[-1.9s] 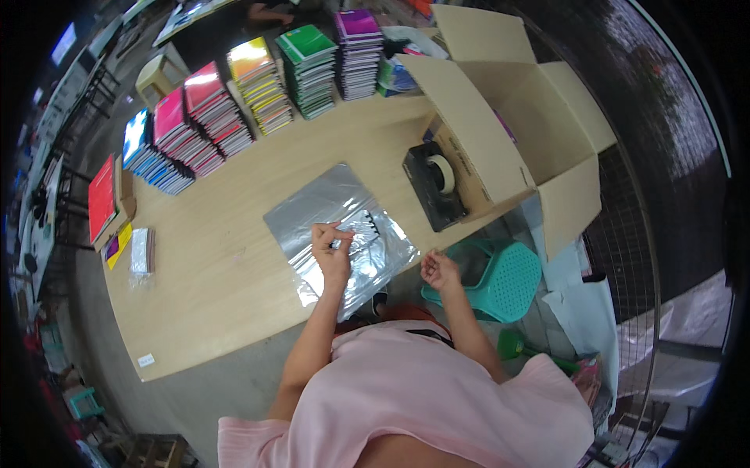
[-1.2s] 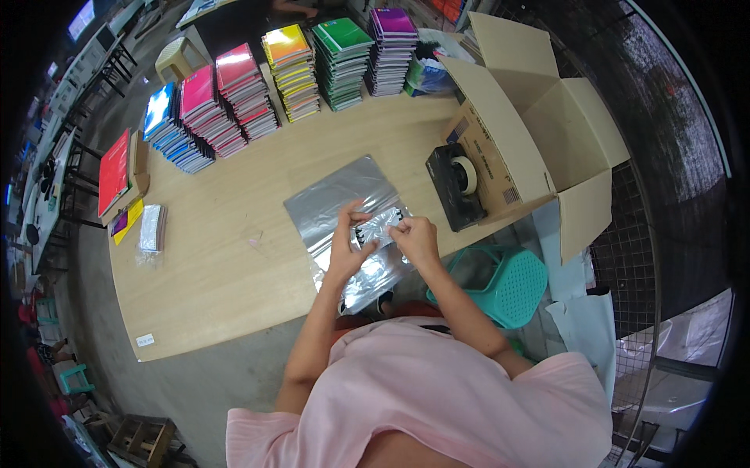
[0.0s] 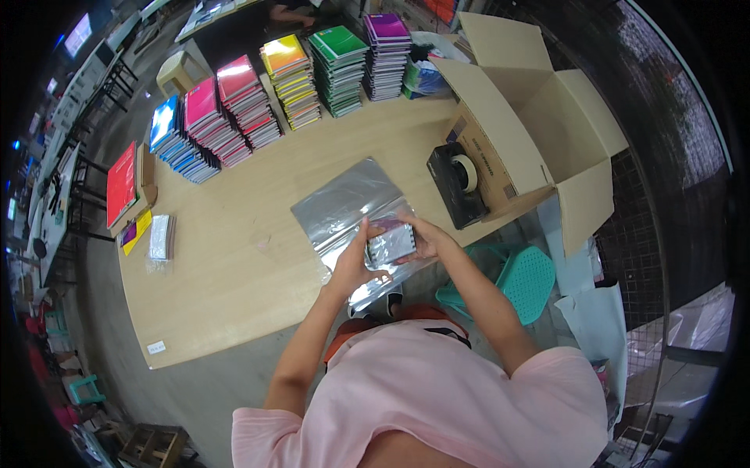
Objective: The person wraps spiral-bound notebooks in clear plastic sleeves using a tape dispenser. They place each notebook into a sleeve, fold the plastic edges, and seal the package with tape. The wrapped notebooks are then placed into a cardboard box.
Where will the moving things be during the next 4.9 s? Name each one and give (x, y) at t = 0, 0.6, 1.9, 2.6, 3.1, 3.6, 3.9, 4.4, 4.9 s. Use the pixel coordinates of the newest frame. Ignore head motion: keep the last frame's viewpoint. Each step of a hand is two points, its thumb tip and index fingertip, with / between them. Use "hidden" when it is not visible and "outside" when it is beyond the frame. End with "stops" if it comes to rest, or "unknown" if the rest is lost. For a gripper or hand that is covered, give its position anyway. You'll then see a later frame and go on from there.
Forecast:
plastic-wrapped notebook pack: (391, 243) (664, 176) hidden hidden hidden hidden hidden hidden hidden
spiral notebook stack with blue cover: (164, 121) (164, 121) (164, 121) (169, 119) (185, 174) (220, 172) (232, 174) (237, 169) (242, 160)
pink spiral notebook: (200, 101) (200, 101) (200, 101) (200, 101) (202, 92) (213, 172) (226, 172) (230, 168) hidden
red spiral notebook: (237, 77) (237, 77) (237, 77) (237, 77) (237, 77) (237, 77) (240, 78) (242, 77) (231, 157)
left hand: (387, 276)/(358, 214) (353, 287)/(337, 231) (330, 241)/(308, 204) (163, 120)/(152, 125) (173, 178)/(176, 169) (206, 182)/(213, 169) (216, 176)/(217, 166) (221, 170)/(222, 160) (225, 165)/(237, 152)
right hand: (400, 219)/(392, 232) (645, 187)/(648, 156) (396, 68)/(371, 41) (211, 152)/(217, 137) (190, 113)/(194, 106) (218, 113)/(223, 95) (236, 106)/(238, 86) (241, 87)/(231, 76) (235, 165)/(221, 149)

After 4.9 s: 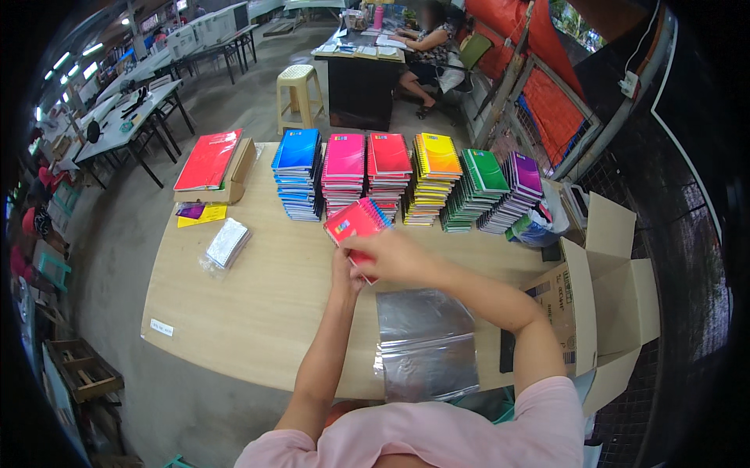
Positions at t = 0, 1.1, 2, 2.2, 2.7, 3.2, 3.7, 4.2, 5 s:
spiral notebook stack with blue cover: (361, 236) (433, 284) (437, 278) (430, 277) (406, 289) (381, 305) (382, 345) (467, 389) (453, 349)
red spiral notebook: (356, 230) (395, 266) (445, 296) (444, 294) (428, 300) hidden hidden hidden hidden
yellow spiral notebook: (438, 154) (418, 286) (409, 304) (407, 304) (391, 314) (393, 312) hidden hidden hidden
green spiral notebook: (485, 171) (485, 171) (419, 273) (415, 274) (396, 281) (394, 280) hidden hidden hidden
purple spiral notebook: (526, 172) (526, 172) (526, 172) (524, 167) (522, 163) (389, 265) (384, 326) hidden hidden
left hand: (344, 232)/(358, 224) (411, 280)/(423, 279) (417, 278)/(419, 271) (414, 278)/(414, 271) (396, 285)/(399, 277) (374, 286)/(393, 280) (395, 334)/(392, 310) (467, 391)/(469, 396) (465, 355)/(436, 316)
right hand: (365, 248)/(356, 221) (448, 223)/(437, 209) (527, 182)/(539, 183) (514, 179)/(530, 173) (521, 173)/(525, 173) (420, 289)/(409, 254) (431, 340)/(434, 307) (497, 344)/(464, 329) (463, 352)/(464, 309)

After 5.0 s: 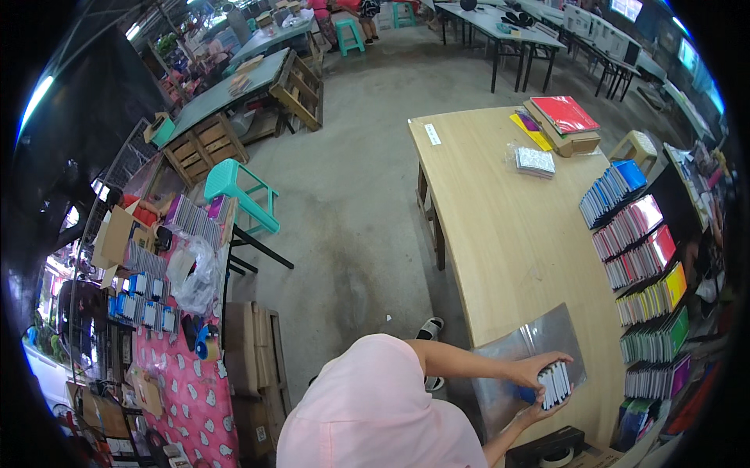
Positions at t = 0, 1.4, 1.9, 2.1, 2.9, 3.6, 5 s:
spiral notebook stack with blue cover: (551, 384) (544, 377) (552, 389) (546, 374) (547, 362) stops
left hand: (543, 399)/(570, 357) (526, 393)/(551, 360) (525, 354)/(546, 314) (510, 345)/(553, 307) (505, 340)/(534, 321) (497, 351)/(525, 341) (502, 364)/(509, 365)
right hand: (543, 398)/(571, 386) (541, 376)/(552, 378) (559, 392)/(566, 383) (548, 363)/(560, 361) (568, 396)/(563, 395) (537, 393)/(524, 391) (501, 389)/(511, 386)

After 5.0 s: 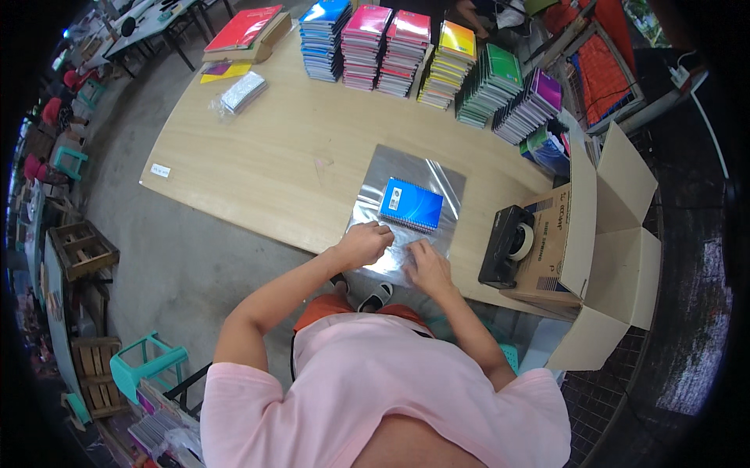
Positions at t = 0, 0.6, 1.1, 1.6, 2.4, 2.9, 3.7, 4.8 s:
clear plastic wrapping sheet: (403, 225) (403, 218) (402, 217) (401, 217) (402, 215) (404, 208) (404, 200) (408, 208)
left hand: (382, 248)/(389, 241) (417, 252)/(427, 219) (414, 264)/(426, 222) (415, 261)/(433, 224) (417, 246)/(430, 209) (417, 238)/(430, 213) (422, 225)/(421, 212) (393, 220)/(406, 198)
right hand: (407, 261)/(411, 250) (451, 212)/(453, 215) (409, 173)/(415, 191) (419, 173)/(422, 173) (424, 178)/(426, 172) (423, 187)/(418, 182) (420, 192)/(420, 190) (425, 225)/(426, 199)

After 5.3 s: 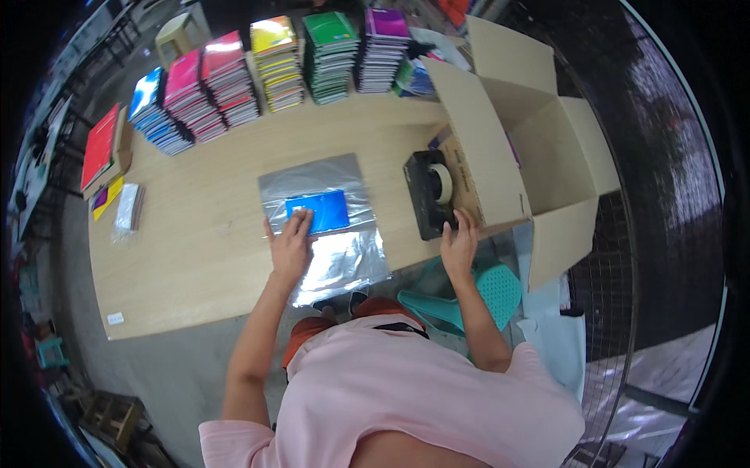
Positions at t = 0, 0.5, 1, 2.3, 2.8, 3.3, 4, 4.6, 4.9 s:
spiral notebook stack with blue cover: (318, 213) (320, 211) (318, 212) (313, 204) (314, 204) (322, 204) stops
clear plastic wrapping sheet: (318, 214) (320, 212) (318, 213) (312, 201) (314, 202) (322, 204) stops
left hand: (312, 237)/(310, 212) (312, 235)/(312, 210) (310, 236)/(311, 211) (334, 237)/(285, 214) (316, 245)/(286, 226) (298, 241)/(320, 210) (330, 227)/(320, 200) (326, 207)/(318, 202) (327, 210)/(321, 197)
right hand: (444, 226)/(452, 213) (440, 217)/(442, 224) (433, 242)/(427, 246) (314, 227)/(322, 172) (358, 221)/(334, 185) (349, 194)/(344, 194) (331, 204)/(327, 147) (328, 191)/(321, 166) (340, 212)/(331, 207)

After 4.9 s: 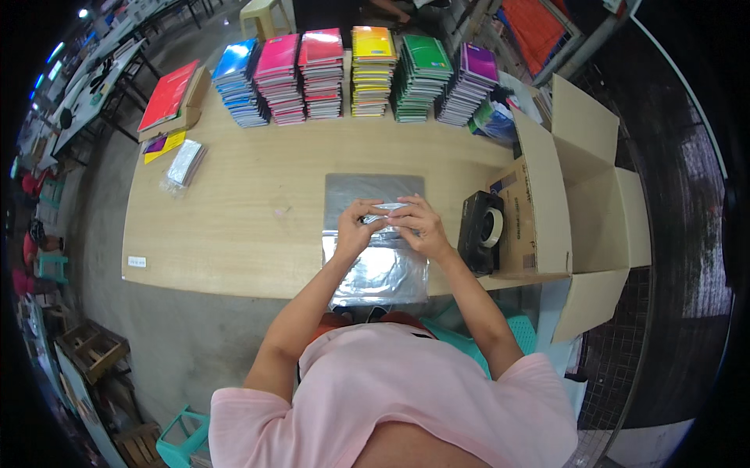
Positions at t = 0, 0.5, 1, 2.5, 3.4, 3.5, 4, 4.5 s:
left hand: (383, 223)/(381, 209) (376, 220)/(378, 215) (376, 223)/(378, 218) (354, 200)/(364, 194) (389, 235)/(379, 210) (385, 243)/(382, 218) (356, 250)/(395, 225) (382, 239)/(388, 208)
right hand: (397, 228)/(390, 221) (482, 255)/(480, 261) (433, 269)/(427, 273) (400, 227)/(392, 208) (410, 206)/(421, 192) (416, 197)/(424, 181) (412, 208)/(405, 205) (384, 213)/(391, 163)

